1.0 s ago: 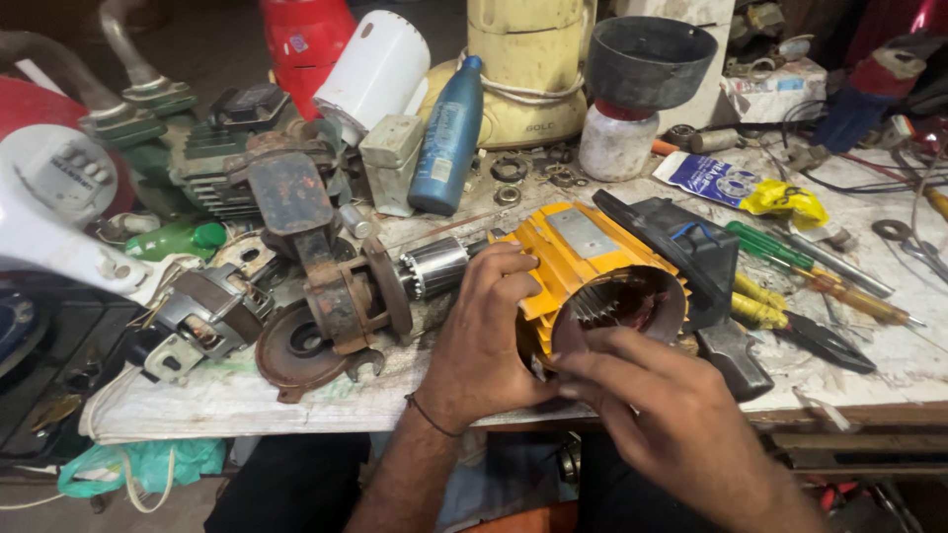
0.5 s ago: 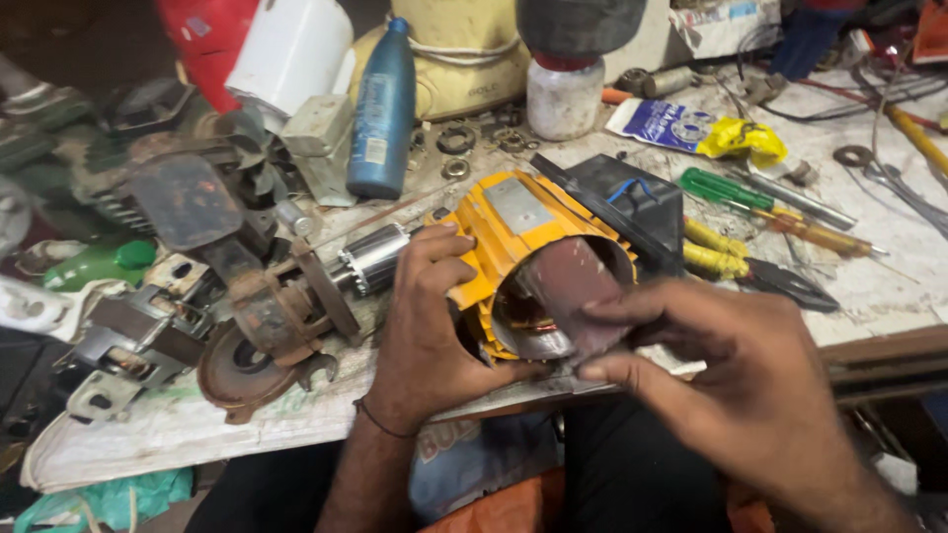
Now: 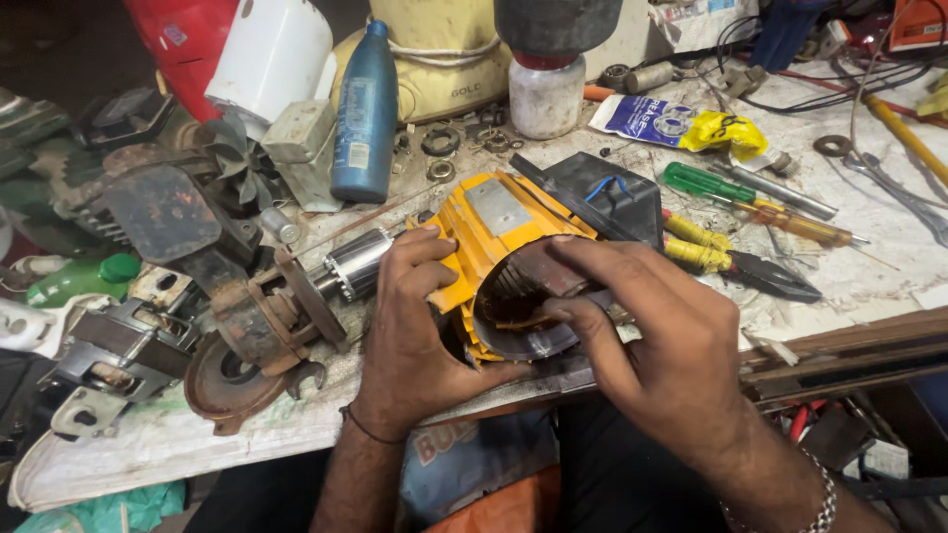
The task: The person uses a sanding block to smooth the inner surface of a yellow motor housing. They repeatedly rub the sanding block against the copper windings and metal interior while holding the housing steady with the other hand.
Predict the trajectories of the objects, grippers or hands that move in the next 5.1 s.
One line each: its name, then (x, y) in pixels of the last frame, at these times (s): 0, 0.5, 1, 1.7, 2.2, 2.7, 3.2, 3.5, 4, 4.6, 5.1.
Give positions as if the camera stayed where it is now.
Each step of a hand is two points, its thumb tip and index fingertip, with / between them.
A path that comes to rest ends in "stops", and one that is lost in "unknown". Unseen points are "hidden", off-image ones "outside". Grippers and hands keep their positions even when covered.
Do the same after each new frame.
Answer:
reddish-brown sanding block: (551, 272) (547, 280) (560, 270) (572, 266) (582, 266) (560, 279) (564, 275) (619, 268) (599, 245) (610, 249) (605, 251)
left hand: (531, 367)/(451, 268) (531, 365)/(454, 268) (535, 362)/(460, 266) (537, 364)/(464, 264) (538, 361)/(466, 263) (540, 359)/(466, 263) (542, 367)/(466, 265) (545, 367)/(472, 262) (546, 360)/(472, 256) (509, 307)/(491, 252) (512, 308)/(486, 260)
right hand: (567, 302)/(569, 243) (574, 288)/(567, 271) (586, 260)/(581, 257) (591, 277)/(587, 267) (617, 264)/(614, 261) (585, 263)/(581, 258) (602, 261)/(596, 262) (631, 292)/(655, 283) (600, 269)/(633, 274) (617, 269)/(643, 281) (619, 268)/(646, 288)

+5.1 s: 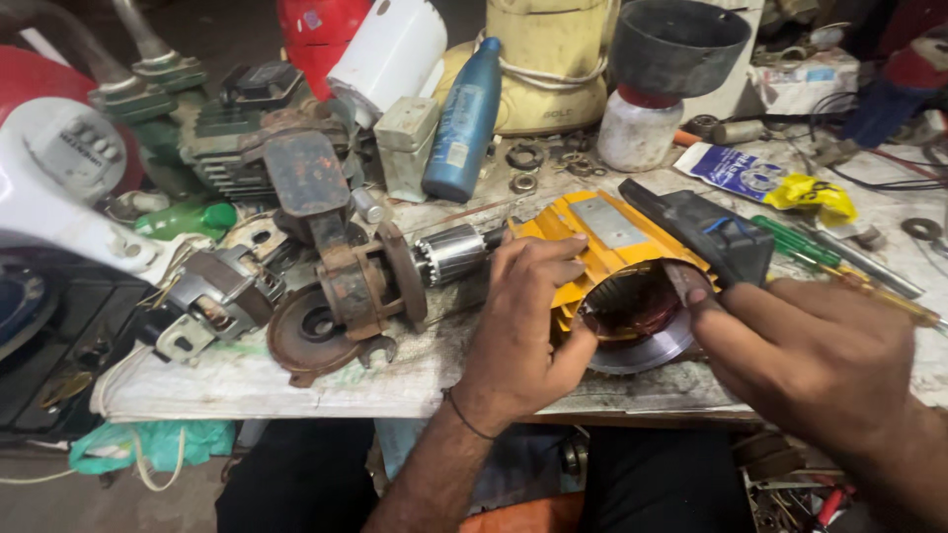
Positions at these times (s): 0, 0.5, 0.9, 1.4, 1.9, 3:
reddish-brown sanding block: (689, 286) (685, 291) (638, 293) (638, 284) (618, 300) (697, 358)
right hand: (700, 304)/(727, 328) (702, 334)/(698, 335) (643, 339)/(657, 349) (647, 317)/(652, 320) (634, 345)/(641, 346) (715, 405)/(732, 370)

